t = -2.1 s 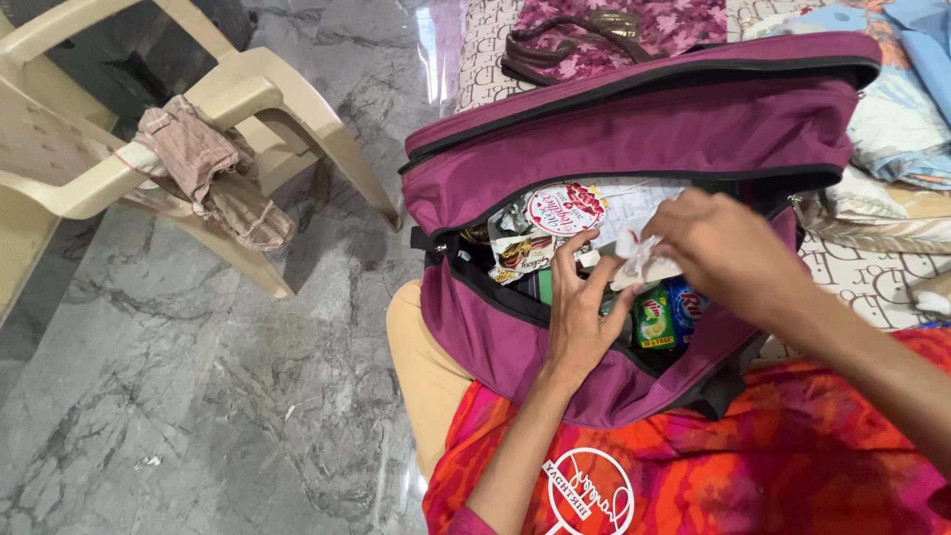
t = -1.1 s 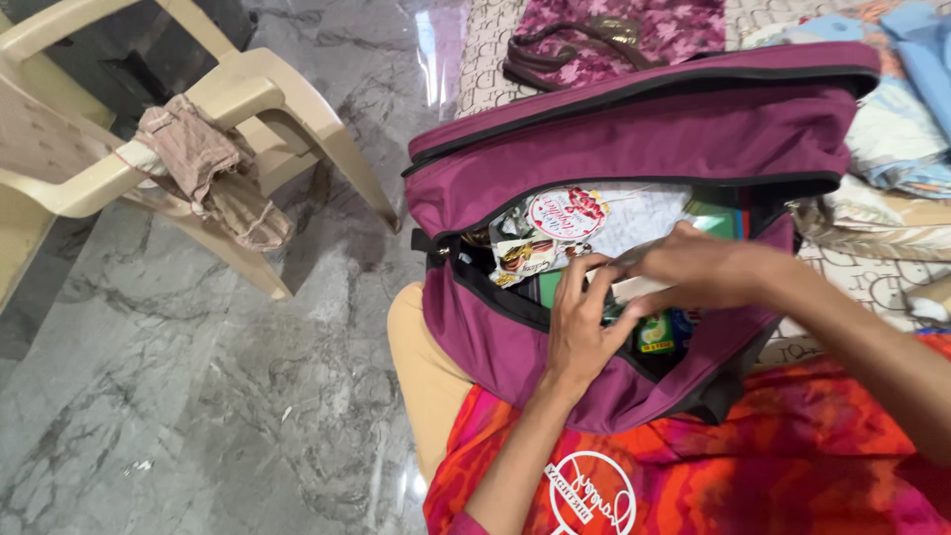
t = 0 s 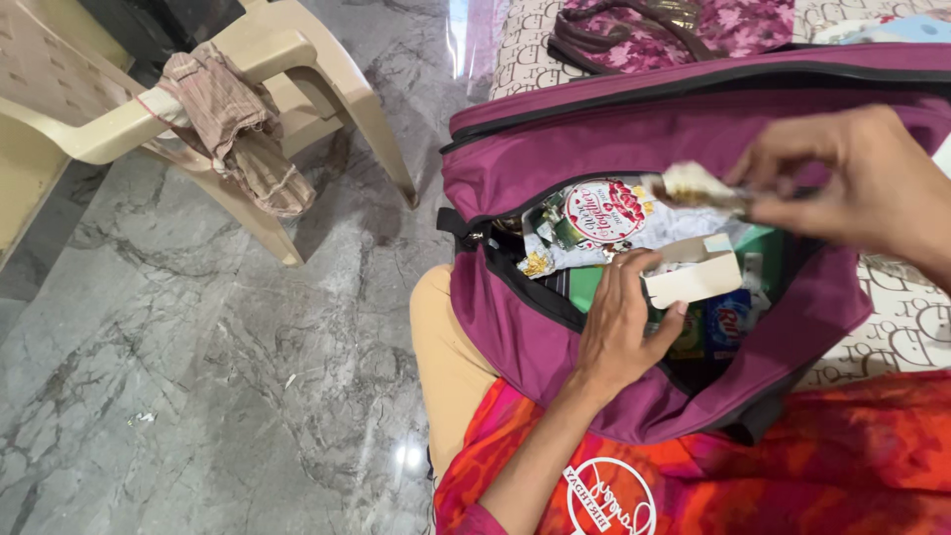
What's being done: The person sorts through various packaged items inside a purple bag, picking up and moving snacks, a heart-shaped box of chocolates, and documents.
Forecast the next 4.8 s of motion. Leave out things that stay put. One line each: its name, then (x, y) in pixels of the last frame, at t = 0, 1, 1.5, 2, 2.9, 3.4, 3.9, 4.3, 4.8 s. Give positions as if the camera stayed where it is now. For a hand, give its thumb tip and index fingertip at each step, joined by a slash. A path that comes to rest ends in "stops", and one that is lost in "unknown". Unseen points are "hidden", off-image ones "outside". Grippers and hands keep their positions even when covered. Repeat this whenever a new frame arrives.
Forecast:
small white chocolate carton: (691, 276) (704, 273) (685, 303) (726, 313) (713, 333) (706, 332) (703, 324) (679, 330) (715, 323)
Galaxy chocolate wrapper: (698, 189) (692, 250) (703, 271) (715, 293) (698, 314) (693, 313) hidden hidden hidden
dark green snack packet: (553, 229) (553, 229) (553, 229) (553, 229) (574, 225) (589, 235) (709, 300) (707, 313) (727, 311)
round 'together' cake topper: (605, 211) (605, 211) (605, 211) (593, 216) (605, 173) (581, 211) (600, 217) stops
left hand: (684, 305)/(654, 256) (691, 302)/(672, 257) (654, 309)/(671, 274) (675, 321)/(670, 282) (663, 334)/(673, 297) (660, 330)/(671, 298) (658, 324)/(661, 284) (659, 331)/(677, 296) (664, 327)/(674, 292)
right hand: (752, 206)/(746, 191) (706, 238)/(699, 227) (717, 295)/(688, 276) (609, 254)/(580, 193) (596, 216)/(610, 196) (607, 231)/(598, 210) (747, 326)/(723, 300) (670, 365)/(684, 326) (665, 214)/(636, 190)

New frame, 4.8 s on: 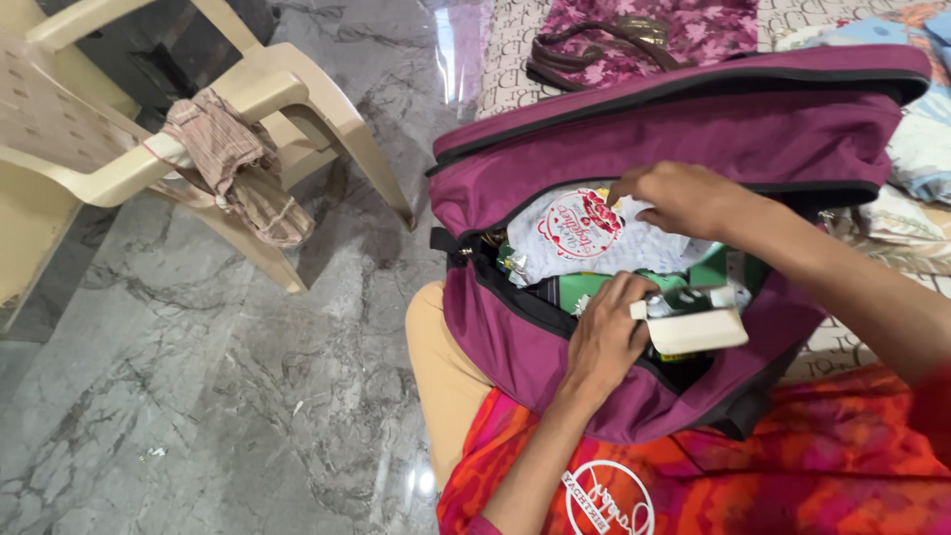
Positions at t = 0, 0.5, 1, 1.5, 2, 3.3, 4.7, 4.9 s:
small white chocolate carton: (694, 320) (690, 319) (693, 322) (697, 320) (703, 327) (681, 334) (699, 320) (688, 325)
round 'together' cake topper: (582, 224) (581, 225) (611, 156) (657, 146) (686, 172) (700, 170) stops
'I love you' cake topper: hidden hidden hidden (631, 173) (666, 200) stops
large gold foil wrapper: hidden (603, 211) (603, 211) (603, 211) (603, 211) (664, 311) (691, 300) (670, 302)
small brown wrapper: hidden hidden (627, 230) (627, 230) (627, 230) (627, 230) (677, 254) hidden
right hand: (645, 220)/(617, 200) (642, 201)/(638, 194) (671, 179)/(668, 172) (724, 150)/(726, 155) (715, 203)/(721, 187) (701, 311)/(667, 311) (690, 256)/(677, 242) (711, 312)/(680, 291)

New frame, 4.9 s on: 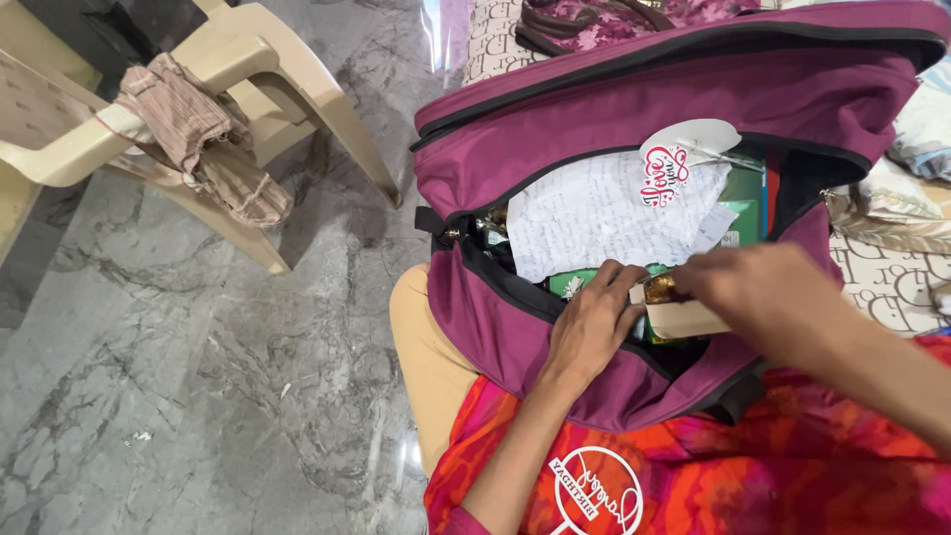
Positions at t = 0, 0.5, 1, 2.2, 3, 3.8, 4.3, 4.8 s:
small white chocolate carton: (682, 309) (690, 313) (699, 325) (692, 329) (664, 303) (712, 310) (687, 326) (676, 316)
large gold foil wrapper: (664, 287) (677, 295) (685, 306) (679, 308) hidden hidden (688, 307) hidden
shiny green foil wrapper: hidden hidden hidden hidden (626, 321) (626, 321) (626, 321) (658, 306)
left hand: (642, 309)/(643, 274) (643, 314)/(648, 279) (636, 325)/(645, 281) (636, 322)/(635, 288) (579, 289)/(587, 281) (684, 294)/(686, 284) (623, 286)/(647, 271) (589, 313)/(591, 301)
right hand: (706, 296)/(675, 274) (724, 294)/(676, 271) (607, 247)/(595, 237) (728, 335)/(706, 306) (693, 309)/(656, 284) (721, 308)/(728, 258) (717, 309)/(705, 296) (692, 275)/(691, 274)

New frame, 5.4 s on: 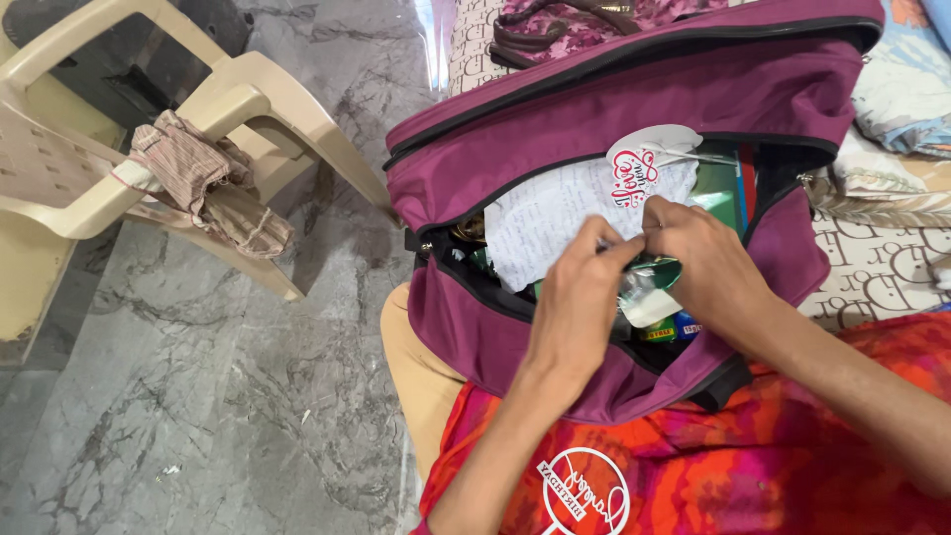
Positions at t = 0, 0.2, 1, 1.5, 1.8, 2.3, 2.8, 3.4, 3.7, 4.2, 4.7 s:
small white chocolate carton: (648, 302) (659, 299) (641, 278) (646, 280) (634, 270) (626, 256) (629, 260) (631, 259) (651, 265) (660, 263) (635, 271)
shiny green foil wrapper: (651, 273) (661, 271) (640, 261) (629, 262) (623, 262) (617, 249) (621, 252) (623, 250) hidden hidden hidden
small silver-white wrapper: hidden hidden hidden hidden hidden hidden hidden (488, 217) (649, 253) (650, 242) (619, 252)
left hand: (610, 276)/(644, 237) (627, 278)/(635, 263) (615, 281)/(637, 241) (621, 271)/(624, 267) (538, 237)/(544, 241) (498, 272)/(488, 247) (512, 278)/(482, 240) (471, 240)/(453, 216) (597, 305)/(617, 251) (615, 284)/(621, 271) (625, 262)/(625, 237)
right hand: (651, 253)/(654, 253) (679, 265)/(645, 244) (667, 305)/(655, 271) (667, 299)/(658, 272) (674, 293)/(644, 257) (659, 272)/(647, 246) (659, 274)/(649, 250) (658, 275)/(645, 257) (667, 279)/(659, 263) (660, 287)/(657, 254) (658, 287)/(652, 265)

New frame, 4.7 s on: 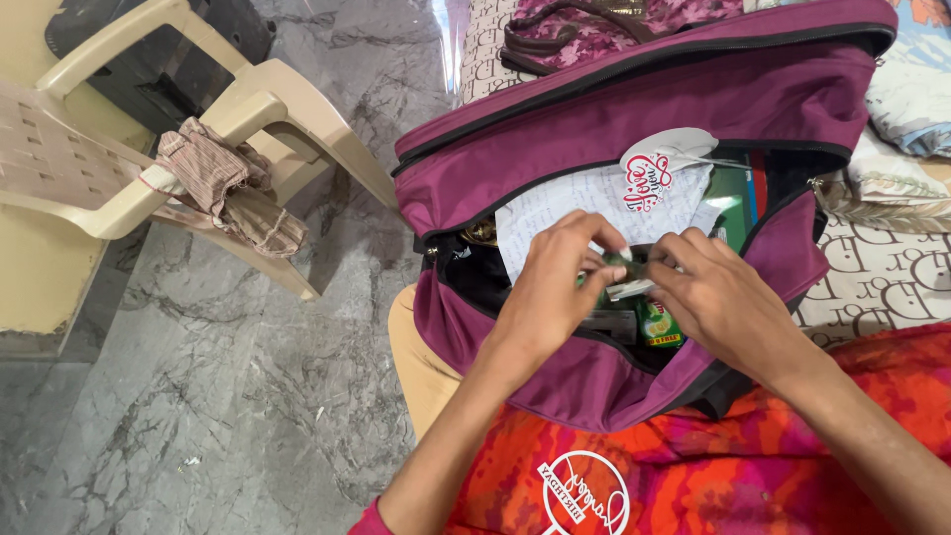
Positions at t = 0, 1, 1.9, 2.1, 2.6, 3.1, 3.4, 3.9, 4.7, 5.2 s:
small white chocolate carton: (630, 281) (637, 284) (625, 277) (628, 272) (633, 278) (656, 271) (633, 279) (625, 275) (620, 271) (627, 284)
left hand: (619, 273)/(618, 248) (598, 301)/(619, 269) (523, 291)/(516, 273) (522, 276)/(508, 255) (621, 208)/(624, 202) (631, 259)/(633, 254) (611, 265)/(626, 255) (544, 258)/(567, 254) (482, 264)/(481, 240) (520, 254)/(521, 248)
right hand: (656, 297)/(649, 275) (653, 290)/(653, 236) (658, 297)/(627, 262) (659, 293)/(629, 261) (657, 297)/(630, 271) (656, 288)/(651, 254) (651, 295)/(633, 268) (658, 292)/(638, 263) (654, 284)/(628, 262) (664, 298)/(636, 279)

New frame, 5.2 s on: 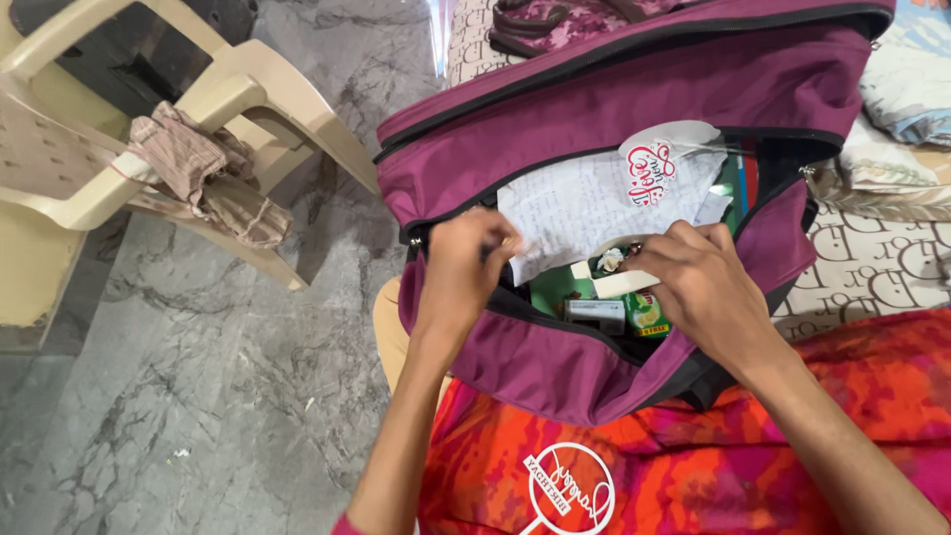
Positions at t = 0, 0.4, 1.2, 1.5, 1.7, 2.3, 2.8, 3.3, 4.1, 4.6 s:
small white chocolate carton: (618, 272) (635, 285) (647, 279) (630, 259) (593, 221) (586, 199) (609, 249) (578, 299) (583, 295) (578, 291)
small crumpled gold foil: (513, 245) (629, 266) (640, 265) (622, 244) (605, 236) (556, 213) stops
small folded white wrapper: hidden hidden hidden hidden hidden hidden hidden (707, 275) (586, 283) hidden
left hand: (511, 242)/(512, 236) (606, 281)/(616, 276) (597, 288)/(629, 274) (606, 323)/(601, 242) (588, 236)/(570, 210) (568, 210)/(535, 191) (580, 268)/(565, 256) (561, 324)/(569, 316) (554, 290)/(557, 269) (553, 290)/(556, 268)
right hand: (655, 286)/(628, 267) (658, 296)/(648, 273) (666, 288)/(669, 257) (647, 267)/(653, 242) (616, 232)/(631, 185) (616, 185)/(618, 147) (672, 195)/(666, 200) (696, 290)/(708, 267) (597, 306)/(578, 269) (600, 286)/(585, 278)

